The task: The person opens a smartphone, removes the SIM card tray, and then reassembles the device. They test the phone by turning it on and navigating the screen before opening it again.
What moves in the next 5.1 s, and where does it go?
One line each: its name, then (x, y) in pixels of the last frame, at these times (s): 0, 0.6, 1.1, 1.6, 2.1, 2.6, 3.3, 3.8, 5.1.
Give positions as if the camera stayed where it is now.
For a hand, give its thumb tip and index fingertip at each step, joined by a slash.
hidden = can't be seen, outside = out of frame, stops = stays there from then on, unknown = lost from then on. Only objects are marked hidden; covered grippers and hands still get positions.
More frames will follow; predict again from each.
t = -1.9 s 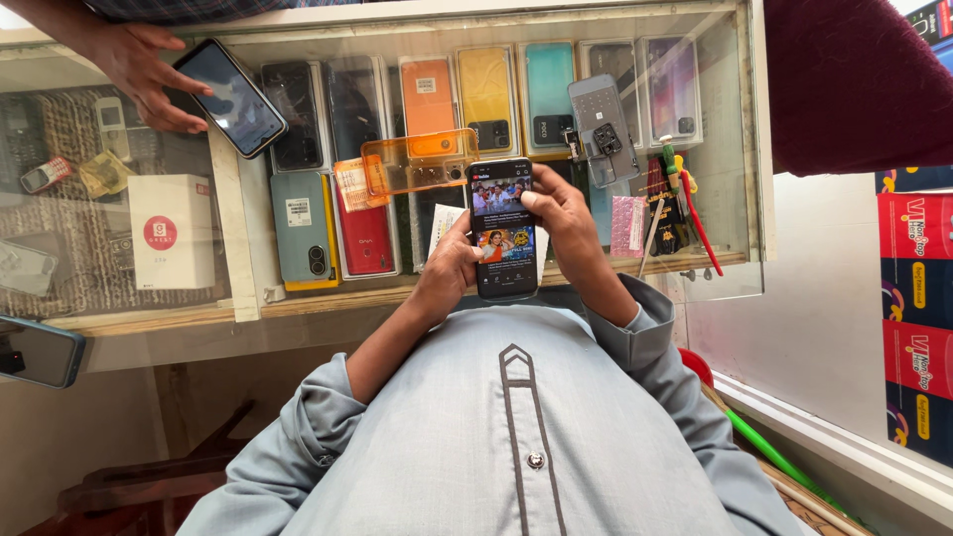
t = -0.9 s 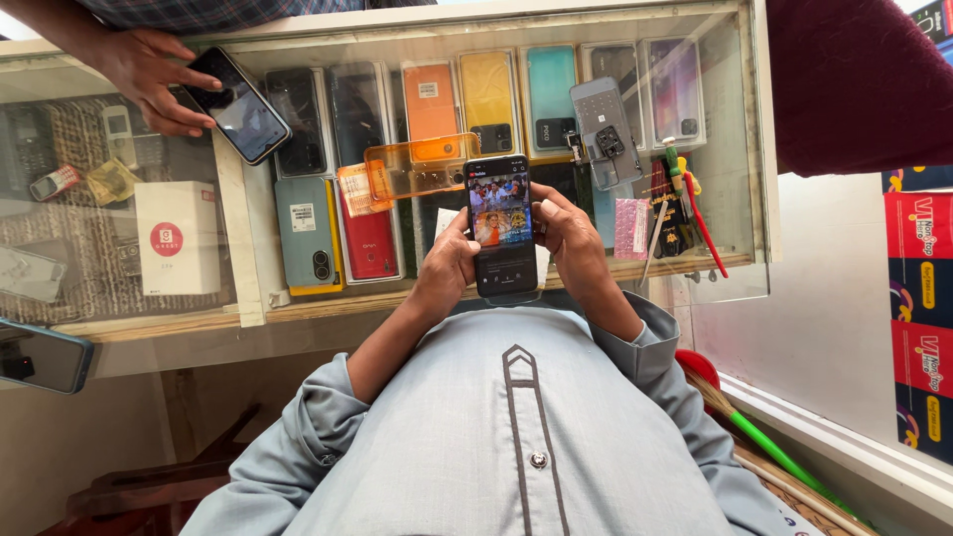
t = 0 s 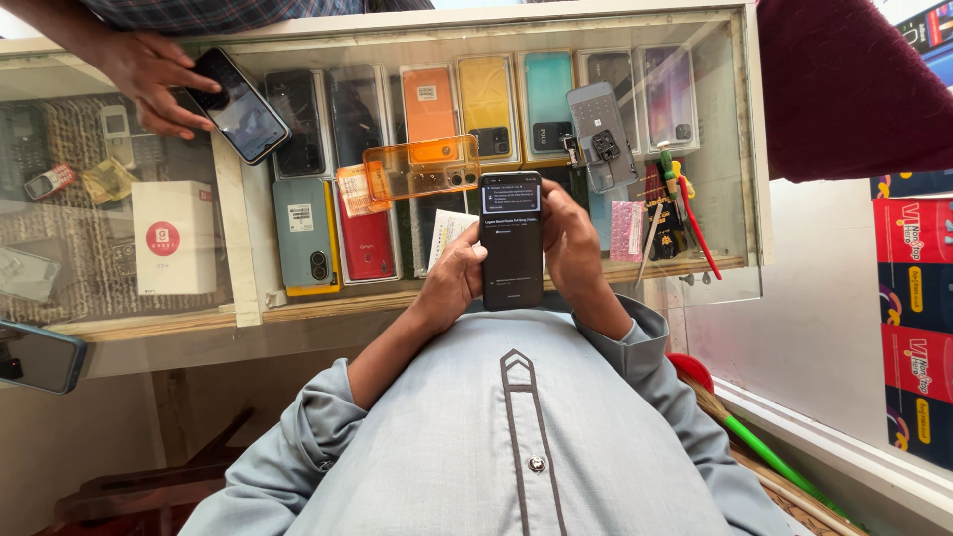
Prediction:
black smartphone with back cover removed: (511, 240) (514, 238) (518, 240) (517, 242) (518, 242) (519, 247) (528, 260) (541, 255) (539, 256)
left hand: (479, 248)/(504, 216) (481, 247)/(507, 215) (479, 245)/(510, 216) (481, 249)/(512, 219) (477, 247)/(510, 218) (467, 246)/(504, 219) (476, 255)/(518, 227) (494, 273)/(530, 236) (488, 260)/(529, 253)
right hand: (554, 194)/(525, 186) (565, 187)/(537, 173) (556, 199)/(525, 184) (553, 197)/(530, 179) (566, 192)/(527, 181) (567, 195)/(498, 195) (588, 195)/(499, 182) (598, 177)/(510, 187) (596, 175)/(502, 190)

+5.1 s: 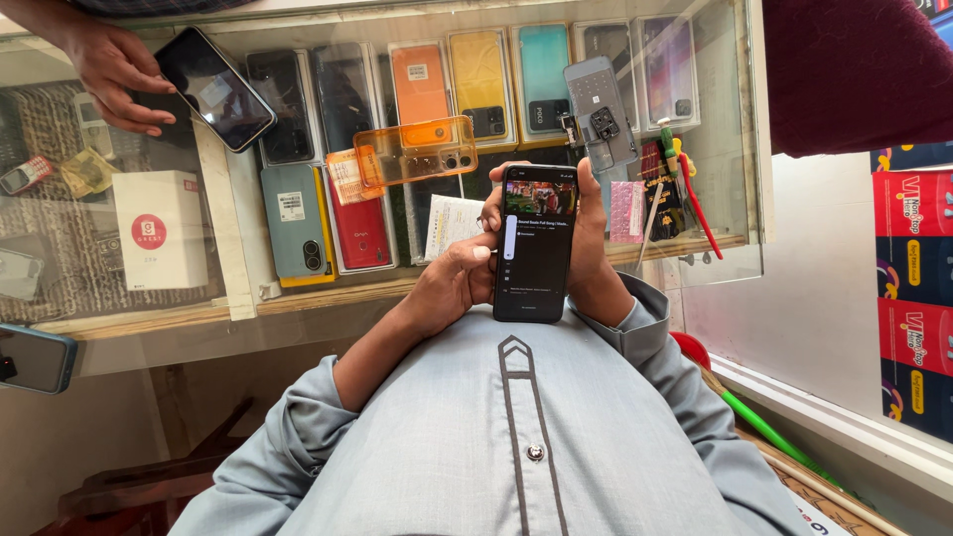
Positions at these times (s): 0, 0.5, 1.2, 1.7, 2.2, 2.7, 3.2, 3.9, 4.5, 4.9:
black smartphone with back cover removed: (535, 243) (530, 238) (509, 221) (516, 231) stops
left hand: (482, 248)/(524, 239) (480, 247)/(520, 233) (468, 239)/(504, 207) (475, 253)/(510, 220) stops
right hand: (592, 157)/(495, 175) (589, 156)/(491, 169) (556, 197)/(514, 180) (539, 183)/(519, 169) (557, 173)/(518, 160) (554, 176)/(524, 160) (550, 179)/(521, 162) (547, 187)/(522, 171) (556, 175)/(526, 165) (569, 184)/(530, 181)

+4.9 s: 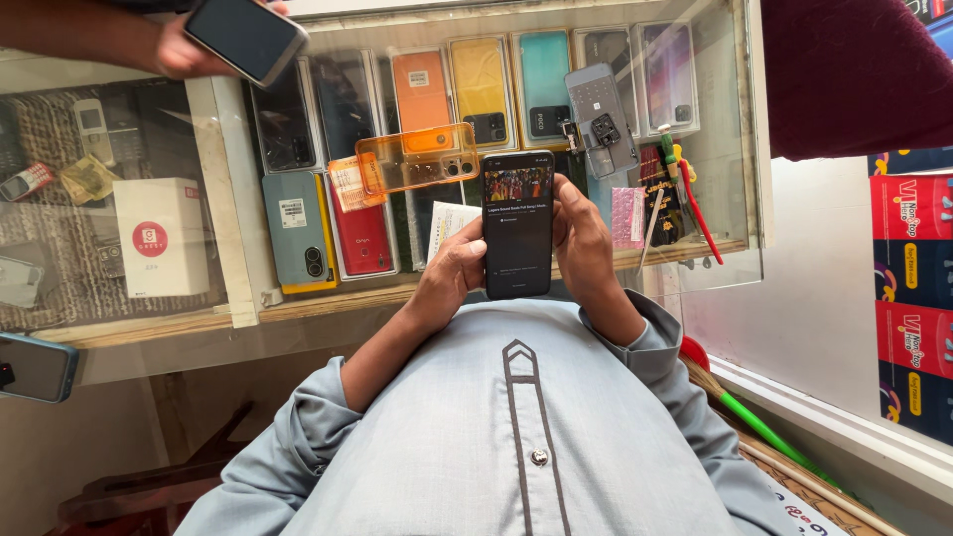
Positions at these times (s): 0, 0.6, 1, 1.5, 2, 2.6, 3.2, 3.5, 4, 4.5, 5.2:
black smartphone with back cover removed: (518, 225) (512, 227) (506, 226) (490, 203) (497, 204) (514, 208) (483, 221) (483, 211) (493, 221) (498, 220) (501, 215)
left hand: (479, 242)/(514, 215) (477, 246)/(512, 218) (471, 248)/(504, 220) (457, 235)/(490, 203) (461, 230)/(492, 199) (475, 225)/(499, 193) (400, 134)/(512, 128) (403, 112)/(525, 124) (419, 139)/(536, 127) (444, 205)/(523, 129) (448, 208)/(535, 124)
right hand: (568, 183)/(529, 180) (567, 207)/(525, 198) (559, 216)/(518, 208) (564, 209)/(506, 213) (565, 200)/(475, 231) (567, 202)/(488, 223) (550, 207)/(466, 245) (556, 204)/(459, 244) (552, 210)/(463, 248) (553, 208)/(464, 244) (556, 205)/(467, 239)

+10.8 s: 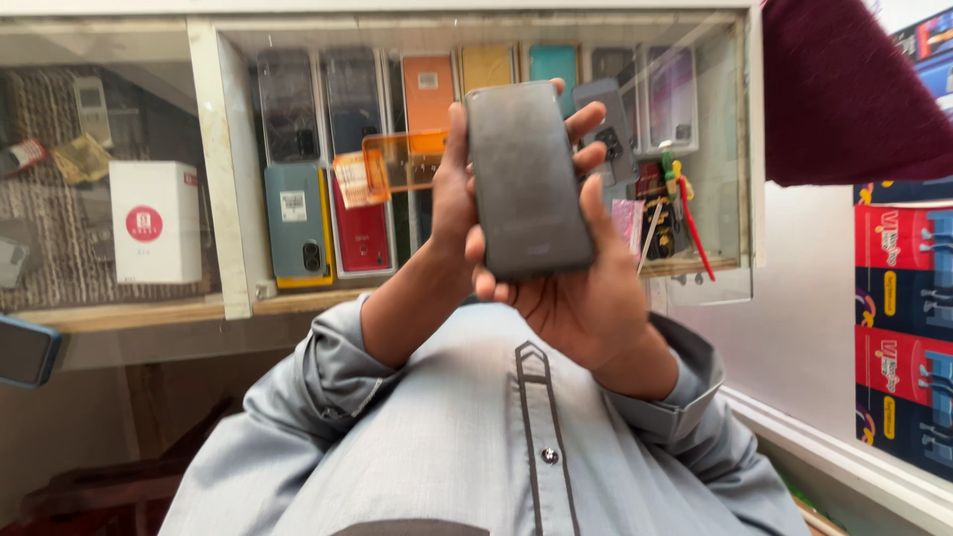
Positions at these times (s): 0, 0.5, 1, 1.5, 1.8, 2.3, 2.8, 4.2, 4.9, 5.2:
black smartphone with back cover removed: (527, 182) (495, 199) (485, 208) (492, 206) (509, 203) (504, 194) (515, 192) (514, 201) (495, 222) (496, 228)
left hand: (454, 108)/(559, 86) (403, 136)/(501, 102) (397, 150)/(486, 116) (406, 148)/(492, 122) (465, 171)/(499, 153) (456, 184)/(485, 143) (451, 181)/(494, 143) (447, 182)/(494, 157) (454, 192)/(467, 163) (461, 204)/(469, 169)
right hand: (608, 175)/(491, 198) (564, 193)/(468, 221) (546, 197)/(462, 224) (551, 198)/(472, 226) (556, 208)/(491, 223) (534, 236)/(504, 197) (533, 274)/(512, 198) (570, 190)/(487, 218) (544, 213)/(480, 234) (542, 214)/(479, 241)

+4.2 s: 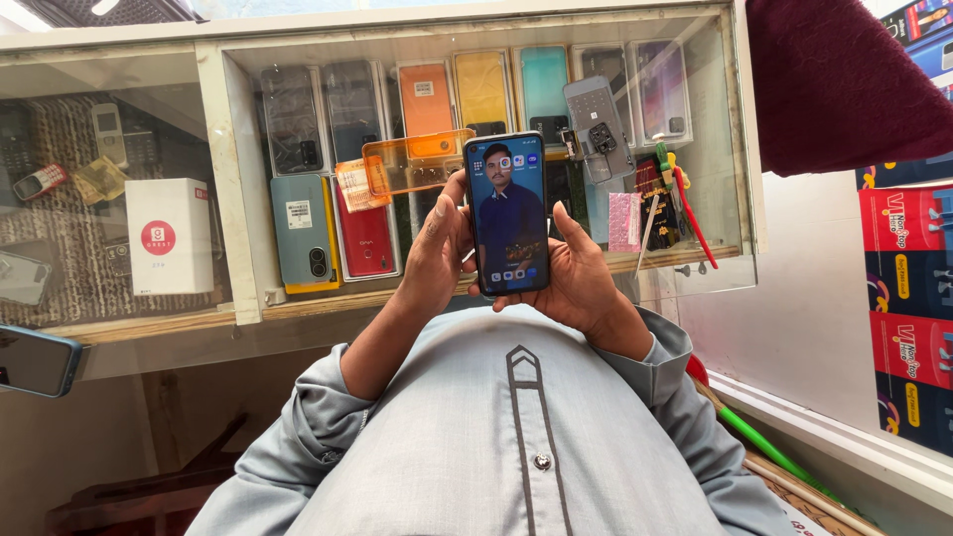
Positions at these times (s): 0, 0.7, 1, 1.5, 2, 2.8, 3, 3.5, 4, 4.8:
black smartphone with back cover removed: (508, 213) (491, 234) (493, 239) (495, 245) (494, 245) (485, 234) (485, 231) (483, 230) (487, 232) (493, 236)
left hand: (441, 197)/(487, 171) (449, 207)/(462, 178) (456, 218)/(464, 184) (460, 229)/(461, 190) (443, 218)/(463, 193) (450, 225)/(443, 209) (445, 226)/(431, 203) (445, 244)/(437, 211) (466, 268)/(446, 207) (474, 268)/(458, 202)
right hand: (563, 200)/(483, 231) (539, 223)/(478, 247) (537, 225)/(477, 253) (537, 229)/(479, 257) (532, 240)/(487, 258) (497, 270)/(518, 203) (495, 265)/(522, 204) (491, 264)/(517, 200) (503, 265)/(514, 199) (456, 168)/(460, 167)

